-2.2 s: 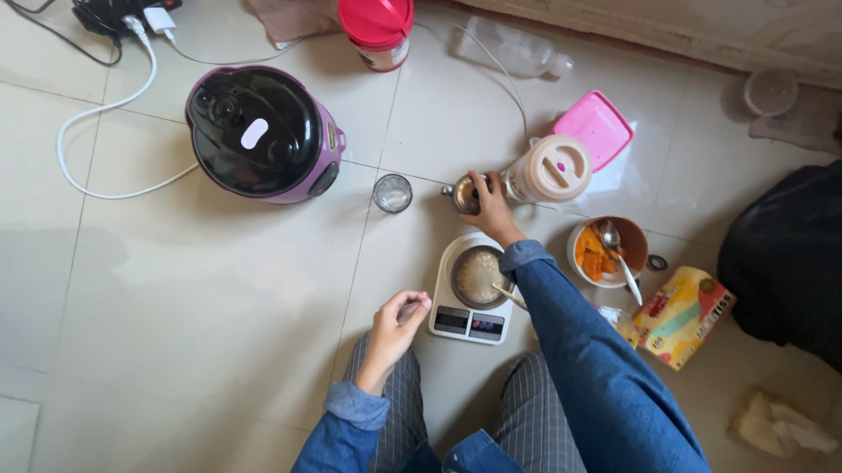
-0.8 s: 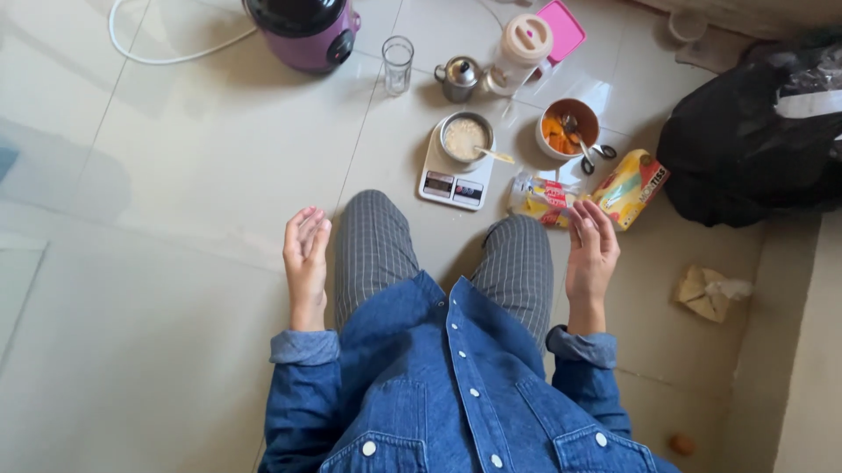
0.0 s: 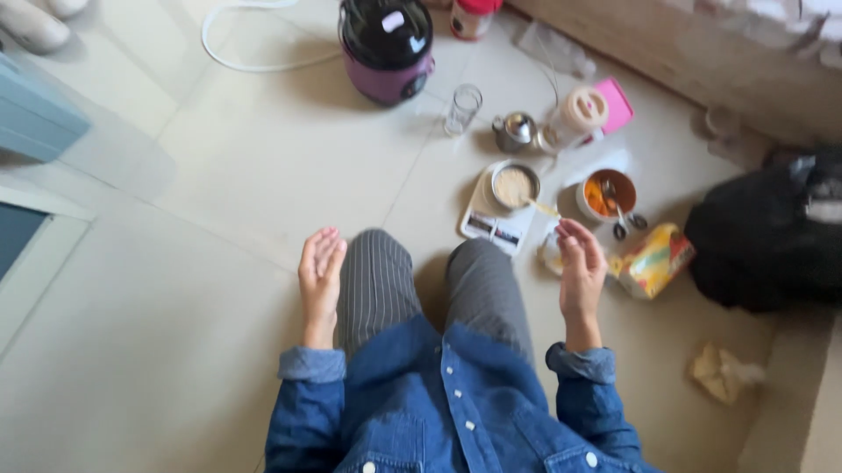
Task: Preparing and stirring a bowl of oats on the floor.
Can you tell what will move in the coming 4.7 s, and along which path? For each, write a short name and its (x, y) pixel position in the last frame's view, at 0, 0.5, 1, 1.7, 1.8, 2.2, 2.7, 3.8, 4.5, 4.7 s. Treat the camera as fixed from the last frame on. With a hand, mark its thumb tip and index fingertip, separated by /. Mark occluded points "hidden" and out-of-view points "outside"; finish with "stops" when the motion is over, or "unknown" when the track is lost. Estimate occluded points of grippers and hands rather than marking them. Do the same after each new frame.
purple rice cooker with black hinged lid: (387, 37) (387, 37) (387, 37) (387, 37) (387, 37) (387, 37) (387, 37) (364, 1) stops
left hand: (340, 244)/(331, 229) (357, 168)/(346, 154) (388, 106)/(377, 97) (373, 104)/(366, 92) (354, 113)/(347, 102) (314, 119)/(306, 107) (381, 79)/(373, 57) (340, 4)/outside (314, 66)/(312, 64) (317, 73)/(318, 73)
right hand: (572, 238)/(569, 220) (515, 106)/(508, 88) (536, 78)/(530, 62) (518, 125)/(527, 107) (507, 121)/(518, 103) (466, 109)/(478, 88) (442, 98)/(452, 82) (451, 88)/(458, 72) (450, 74)/(455, 61) (450, 74)/(455, 63)

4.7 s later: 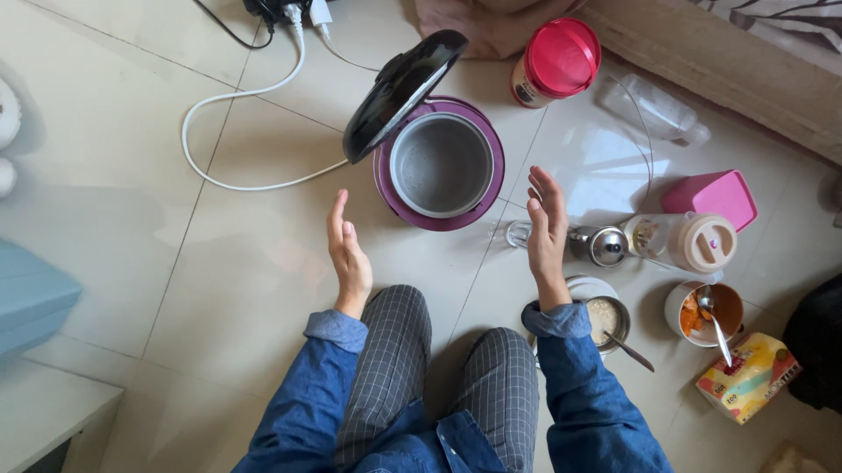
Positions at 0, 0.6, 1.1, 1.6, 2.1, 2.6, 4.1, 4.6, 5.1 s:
purple rice cooker with black hinged lid: (405, 100) (405, 100) (405, 100) (405, 100) (405, 100) (405, 100) (427, 140) (425, 142) (444, 167)
left hand: (345, 222)/(343, 193) (358, 226)/(354, 196) (359, 223)/(357, 195) (358, 223)/(355, 194) (356, 221)/(354, 193) (356, 220)/(355, 192) (447, 237)/(440, 192) (449, 240)/(438, 192) (444, 260)/(422, 215)
right hand: (532, 200)/(540, 170) (529, 199)/(537, 170) (528, 198)/(536, 170) (525, 195)/(533, 168) (502, 109)/(496, 102) (498, 127)/(497, 112) (452, 190)/(474, 136) (445, 192)/(473, 134) (561, 273)/(599, 242)

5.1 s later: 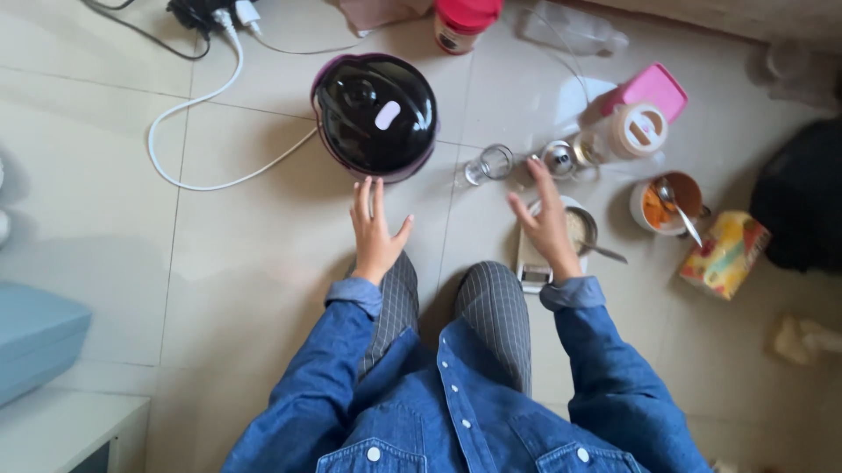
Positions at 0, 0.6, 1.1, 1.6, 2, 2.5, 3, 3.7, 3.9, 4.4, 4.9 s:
steel bowl of oats: (576, 230) (576, 230) (576, 230) (576, 230) (576, 230) (569, 250) (588, 257) (602, 387) (577, 413) (594, 443) (600, 449)
long metal spoon: (603, 251) (603, 251) (603, 251) (603, 251) (603, 251) (603, 251) (603, 251) (637, 335) (616, 379) (673, 441) (632, 396)
left hand: (411, 218)/(379, 180) (454, 300)/(430, 256) (491, 319)/(476, 272) (518, 285)/(515, 240) (521, 285)/(519, 224) (529, 283)/(533, 229) (548, 291)/(549, 232) (560, 393)/(557, 294) (545, 413)/(530, 310) (553, 437)/(550, 326) (559, 442)/(557, 336)
right hand: (509, 196)/(531, 159) (574, 354)/(605, 340) (618, 391)/(648, 380) (590, 303)/(596, 291) (575, 270)/(574, 269) (584, 262)/(577, 252) (604, 268)/(598, 253) (657, 351)/(640, 321) (662, 392)/(650, 378) outside (680, 414)/(670, 402)

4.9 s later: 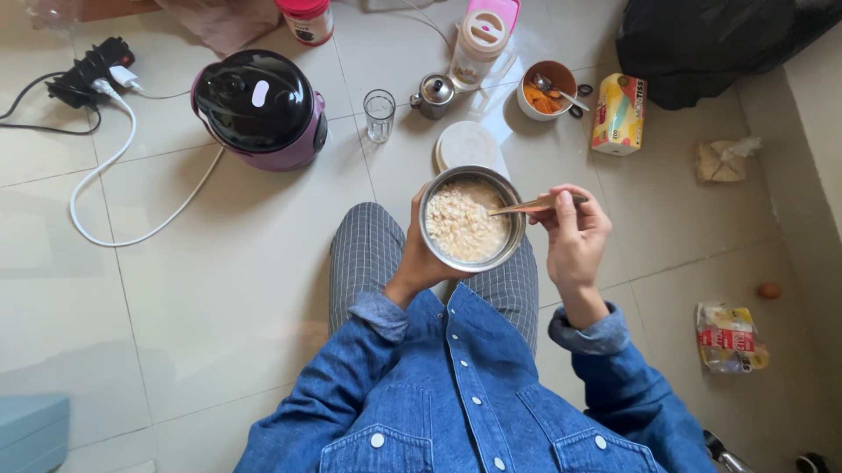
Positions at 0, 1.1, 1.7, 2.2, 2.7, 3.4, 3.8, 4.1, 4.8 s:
steel bowl of oats: (472, 219) (473, 217) (472, 216) (480, 223) (481, 222) (484, 224) stops
long metal spoon: (529, 206) (511, 216) (529, 222) (538, 194) (525, 212) (518, 250) (515, 215) (521, 247) (533, 211)
left hand: (484, 271)/(438, 180) (479, 271)/(434, 178) (479, 273)/(434, 180) (480, 280)/(441, 184) (480, 281)/(441, 185) (474, 291)/(439, 189) stops
right hand: (564, 194)/(555, 190) (548, 240)/(540, 246) (581, 225)/(572, 217) (585, 194)/(580, 194) (576, 212)/(565, 205) (586, 254)/(571, 258) (573, 222)/(560, 226) (583, 274)/(583, 274) (597, 227)/(584, 230)

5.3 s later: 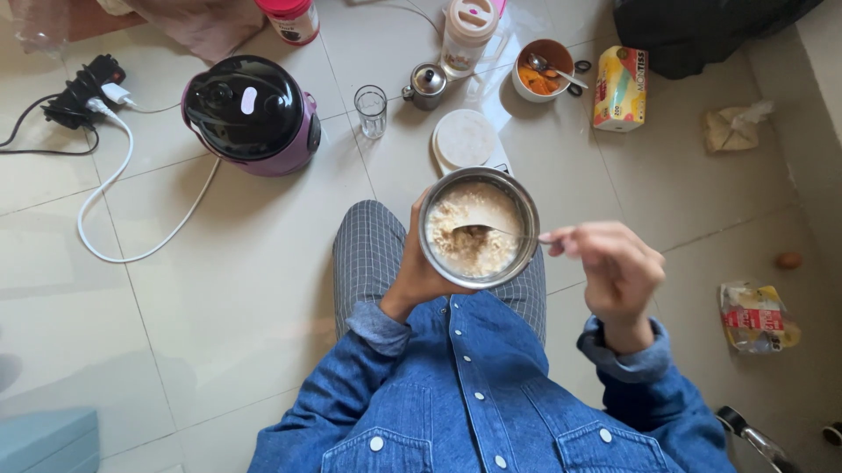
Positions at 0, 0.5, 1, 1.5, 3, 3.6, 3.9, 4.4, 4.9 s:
long metal spoon: (514, 234) (503, 233) (527, 289) (524, 236) (553, 224) (548, 221) (565, 219) (571, 223) (544, 219)
right hand: (585, 239)/(570, 243) (557, 249)/(549, 255) (576, 329)/(578, 328) (591, 265)/(583, 262) (604, 217)/(592, 212) (632, 219)/(616, 210) (661, 219)/(642, 216) (678, 238)/(655, 229) (647, 224)/(634, 217)

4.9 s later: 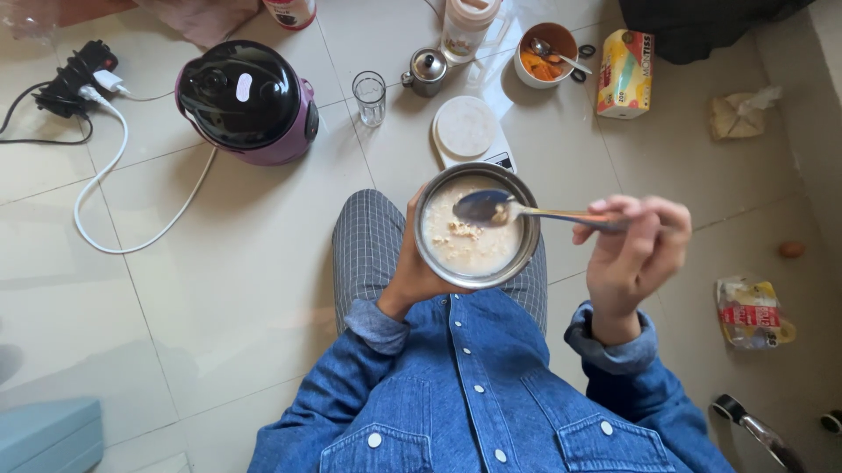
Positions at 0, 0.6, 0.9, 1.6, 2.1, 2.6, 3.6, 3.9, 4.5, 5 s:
long metal spoon: (546, 213) (547, 216) (546, 221) (522, 216) (531, 274) (523, 227) (511, 253) (504, 253) (533, 221) (529, 275)
right hand: (652, 218)/(638, 211) (609, 204)/(596, 199) (617, 216)/(607, 207) (593, 246)/(581, 244) (599, 296)/(600, 308) (596, 246)/(585, 262) (557, 280)/(561, 291) (566, 288)/(564, 292) (592, 259)/(580, 258) (593, 305)/(589, 313)

